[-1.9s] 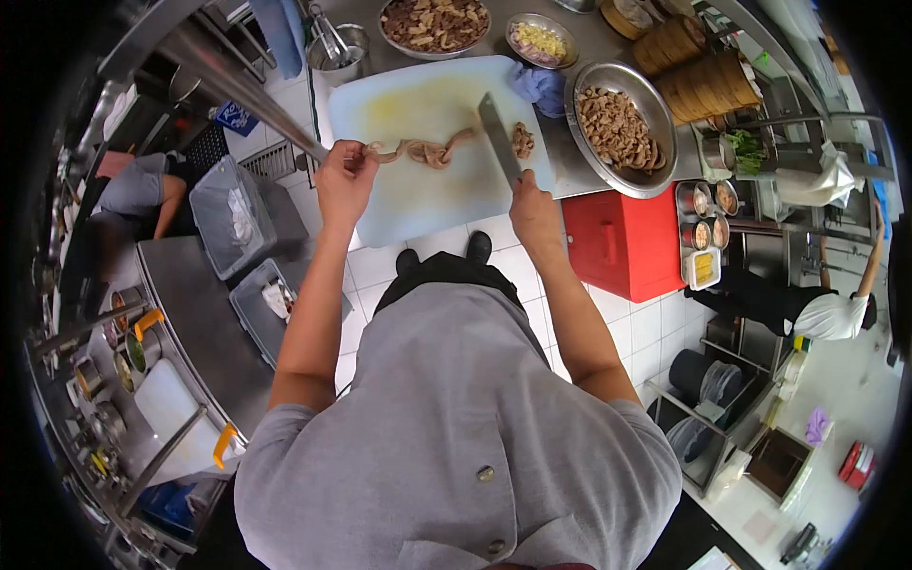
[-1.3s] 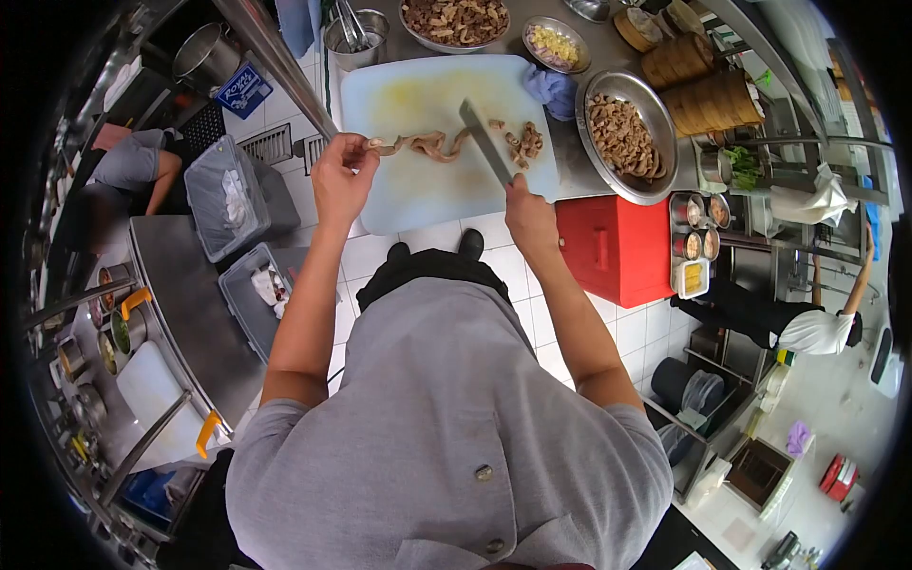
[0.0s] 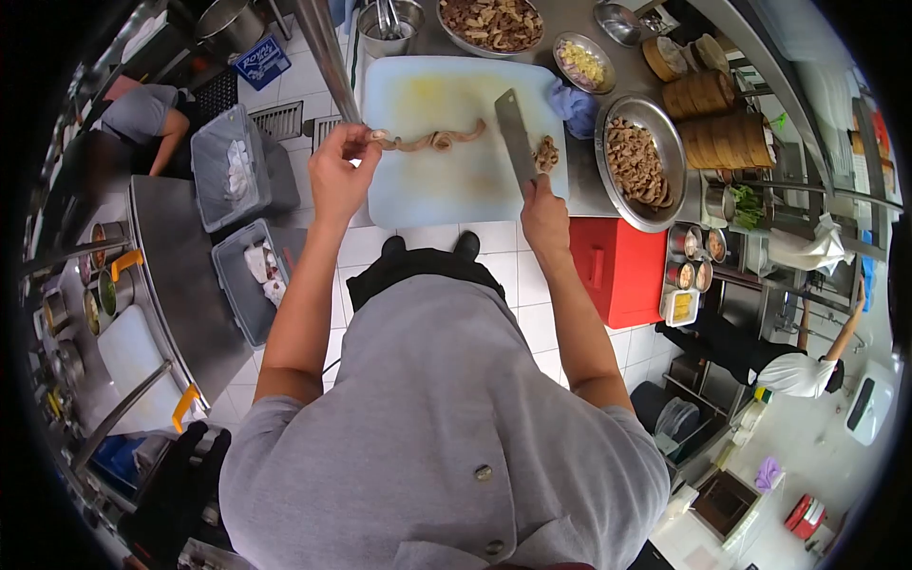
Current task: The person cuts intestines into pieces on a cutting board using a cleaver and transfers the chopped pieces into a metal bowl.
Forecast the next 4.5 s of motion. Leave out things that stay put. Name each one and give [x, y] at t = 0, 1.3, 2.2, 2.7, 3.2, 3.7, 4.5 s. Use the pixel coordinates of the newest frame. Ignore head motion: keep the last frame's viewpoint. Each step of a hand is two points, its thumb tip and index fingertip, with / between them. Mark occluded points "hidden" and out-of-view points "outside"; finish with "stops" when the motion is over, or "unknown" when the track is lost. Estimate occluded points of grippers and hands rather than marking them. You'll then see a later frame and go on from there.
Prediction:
steel cleaver: [519, 147] [490, 151] [474, 162] [523, 180] [532, 190] [523, 198] [528, 161]
long intestine strip: [433, 140] [418, 146] [409, 153] [474, 150] [453, 150] [427, 163] [429, 169]
left hand: [375, 143]/[366, 135] [363, 150]/[356, 142] [356, 156]/[351, 148] [536, 77]/[531, 55] [395, 148]/[383, 140] [359, 178]/[351, 171] [384, 192]/[377, 181]
right hand: [528, 184]/[537, 186] [499, 200]/[508, 202] [489, 202]/[501, 203] [531, 214]/[538, 217] [539, 225]/[545, 229] [532, 237]/[539, 242] [531, 207]/[535, 212]

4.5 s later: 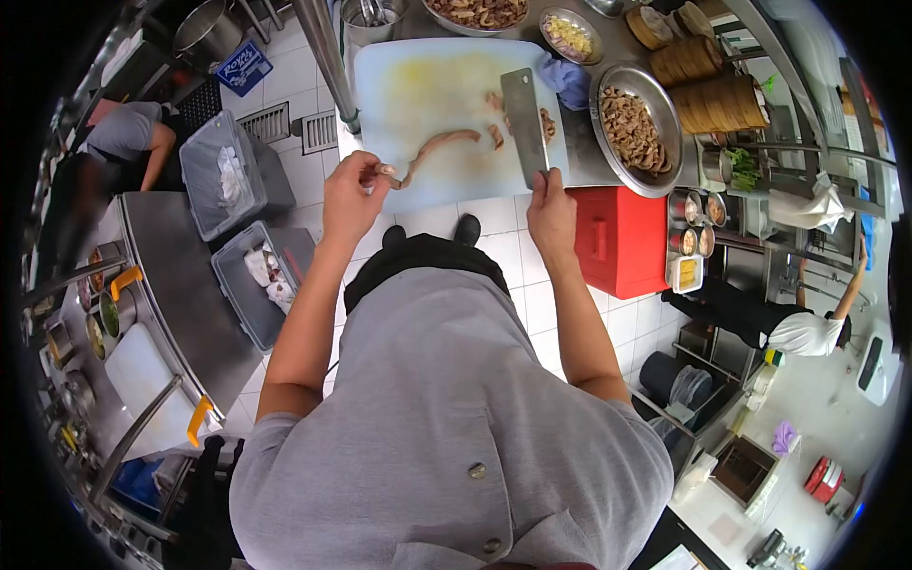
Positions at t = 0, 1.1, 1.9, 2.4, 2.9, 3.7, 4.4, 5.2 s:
steel cleaver: [527, 133] [544, 147] [520, 154] [538, 141] [533, 146] [530, 144] [506, 148] [500, 136]
long intestine strip: [429, 147] [495, 135] [482, 136] [481, 134] [463, 138] [476, 144] [465, 136] [458, 139]
left hand: [386, 174]/[377, 164] [496, 141]/[498, 130] [486, 136]/[488, 129] [484, 137]/[484, 126] [455, 140]/[453, 131] [486, 128]/[480, 115] [454, 178]/[457, 154] [443, 177]/[451, 155]
right hand: [534, 177]/[539, 183] [557, 191]/[562, 196] [535, 197]/[544, 203] [551, 186]/[557, 193] [544, 188]/[551, 193] [543, 188]/[548, 194] [523, 190]/[531, 194] [526, 178]/[533, 182]

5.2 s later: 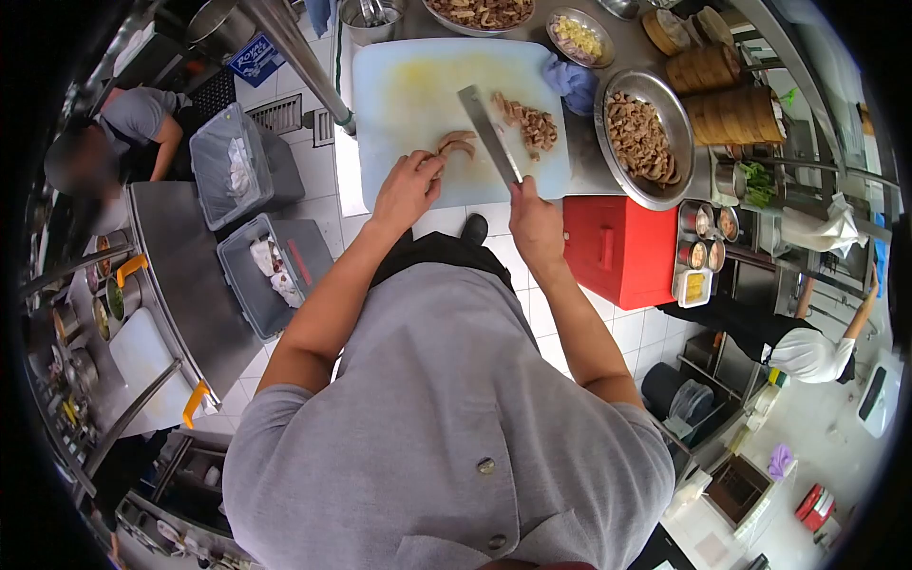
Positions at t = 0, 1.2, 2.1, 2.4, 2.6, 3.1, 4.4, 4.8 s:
steel cleaver: [493, 142] [489, 146] [469, 138] [459, 148] [447, 153] [433, 158] [479, 131] [474, 131]
long intestine strip: [452, 144] [431, 154] [411, 160] [409, 162] [408, 161] [401, 166] [438, 134] [429, 141]
left hand: [435, 182]/[443, 160] [408, 178]/[413, 169] [391, 177]/[390, 163] [391, 179]/[386, 167] [389, 177]/[385, 166] [388, 182]/[386, 170] [426, 145]/[419, 133] [410, 145]/[403, 134]
right hand: [518, 187]/[526, 191] [507, 186]/[517, 189] [486, 187]/[499, 190] [477, 196]/[490, 199] [474, 199]/[485, 200] [457, 204]/[469, 202] [497, 184]/[507, 189] [491, 182]/[502, 183]

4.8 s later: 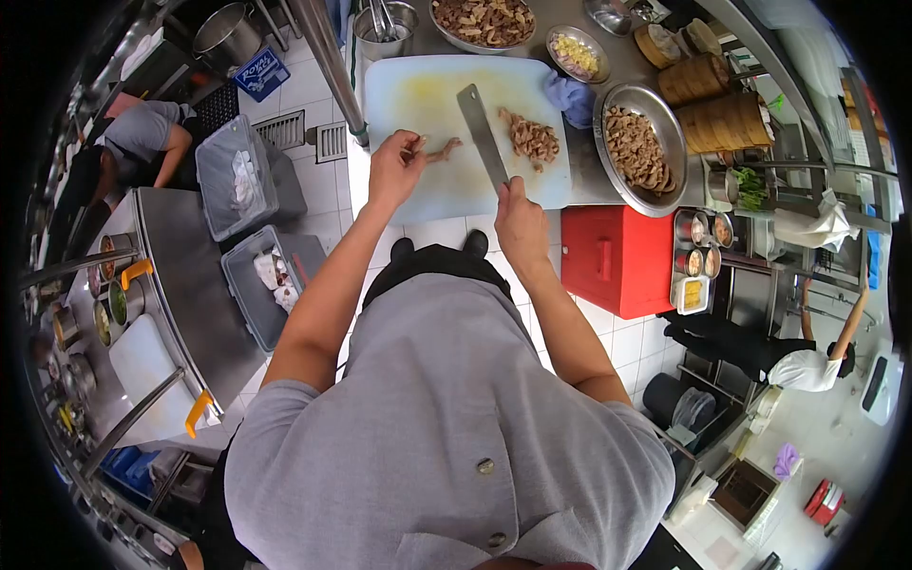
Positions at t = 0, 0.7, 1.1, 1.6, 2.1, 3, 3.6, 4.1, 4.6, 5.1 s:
steel cleaver: [484, 142] [467, 147] [462, 151] [482, 158] [475, 146] [455, 157] [451, 163] [456, 156] [458, 164] [519, 150]
long intestine strip: [440, 152] [424, 156] [415, 159] [412, 164] [443, 146] [432, 154] [424, 157] [423, 159] [418, 162] [468, 149]
left hand: [423, 156]/[415, 145] [409, 152]/[403, 145] [402, 153]/[398, 147] [398, 159]/[393, 152] [433, 151]/[428, 146] [423, 157]/[418, 152] [417, 164]/[413, 159] [416, 167]/[412, 161] [417, 167]/[411, 162] [459, 150]/[463, 138]
right hand: [501, 190]/[511, 191] [485, 189]/[495, 191] [480, 192]/[492, 193] [496, 194]/[507, 193] [494, 201]/[505, 206] [478, 205]/[489, 206] [474, 213]/[486, 217] [478, 207]/[490, 209] [482, 211]/[492, 214] [528, 192]/[533, 198]

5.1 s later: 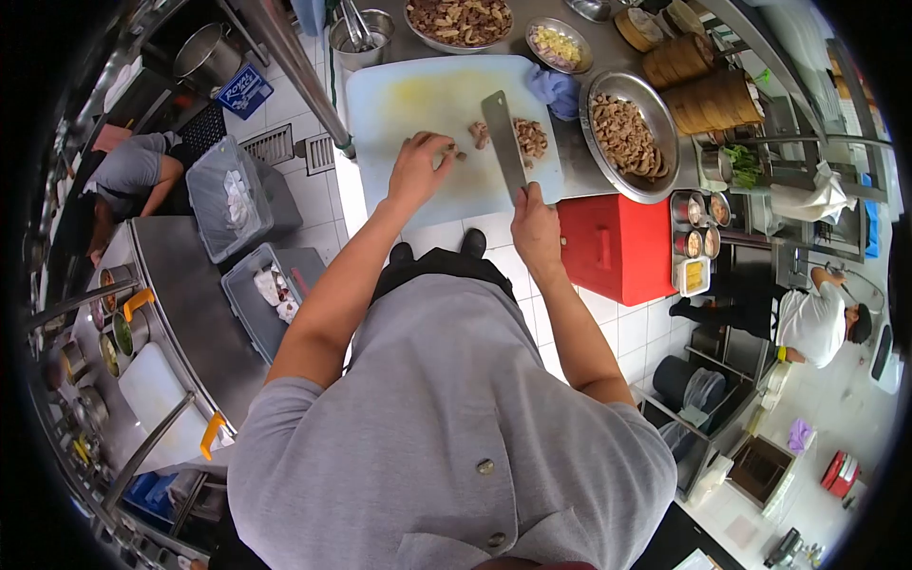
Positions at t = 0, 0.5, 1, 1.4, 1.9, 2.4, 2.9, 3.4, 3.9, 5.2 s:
steel cleaver: [506, 150] [529, 169] [446, 155] [457, 173] [557, 152] [550, 164] [484, 136] [647, 117] [708, 182] [684, 189]
pile of chopped intestine pieces: [529, 140] [529, 140] [529, 140] [529, 140] [529, 140] [506, 135] [478, 122] [642, 105] [660, 142] hidden
left hand: [445, 155]/[448, 142] [468, 136]/[467, 128] [391, 162]/[384, 147] [410, 168]/[404, 148] [452, 149]/[444, 124] [506, 174]/[481, 104] [492, 124]/[476, 104] [654, 98]/[652, 82] [662, 99]/[664, 93] [704, 60]/[701, 58]
right hand: [519, 192]/[524, 196] [537, 209]/[542, 216] [471, 207]/[481, 209] [482, 207]/[490, 206] [562, 193]/[566, 199] [554, 187]/[548, 195] [486, 176]/[485, 186] [636, 151]/[636, 153] [701, 205]/[695, 212] [675, 217]/[668, 224]

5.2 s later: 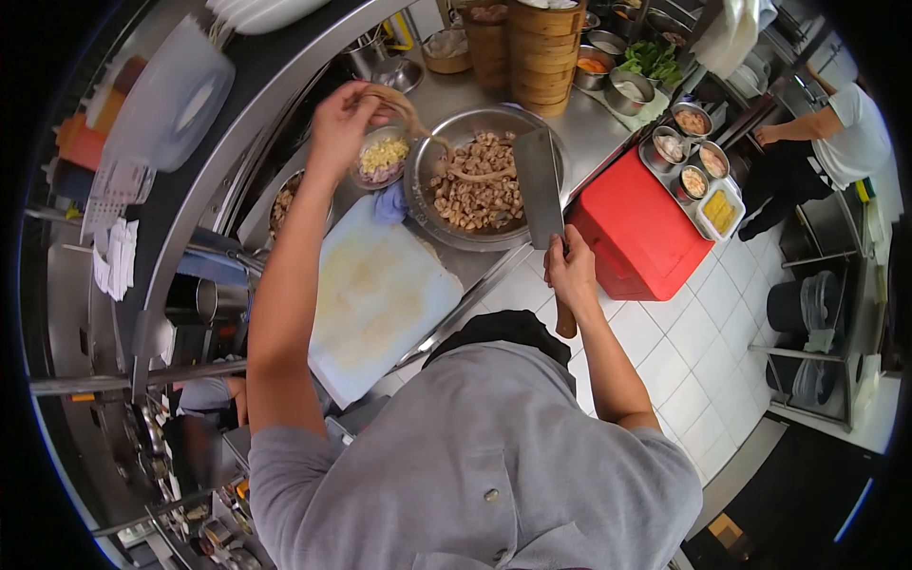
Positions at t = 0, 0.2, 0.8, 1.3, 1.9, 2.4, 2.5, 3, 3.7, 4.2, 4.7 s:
steel cleaver: [542, 195] [504, 214] [408, 275] [397, 284] [417, 299] [419, 294] [405, 295] [390, 296] [370, 308] [398, 295] [396, 301]
long intestine strip: [423, 133] [376, 187] [346, 283] [344, 311] [349, 309] [339, 317] stops
left hand: [375, 93]/[381, 90] [302, 145]/[310, 141] [253, 321]/[258, 317] [297, 342]/[297, 337] [354, 323]/[353, 305] [377, 289]/[370, 289] [375, 297]/[366, 296] [377, 309]/[372, 314] [373, 326]/[363, 317] [385, 312]/[384, 302] [381, 313]/[378, 307]
right hand: [553, 235]/[554, 248] [520, 252]/[522, 263] [432, 304]/[441, 309] [423, 319]/[430, 316] [437, 331]/[444, 327] [444, 326]/[452, 324] [435, 324]/[442, 321] [420, 324]/[430, 322] [402, 340]/[414, 337] [426, 324]/[436, 321] [427, 323]/[438, 321]

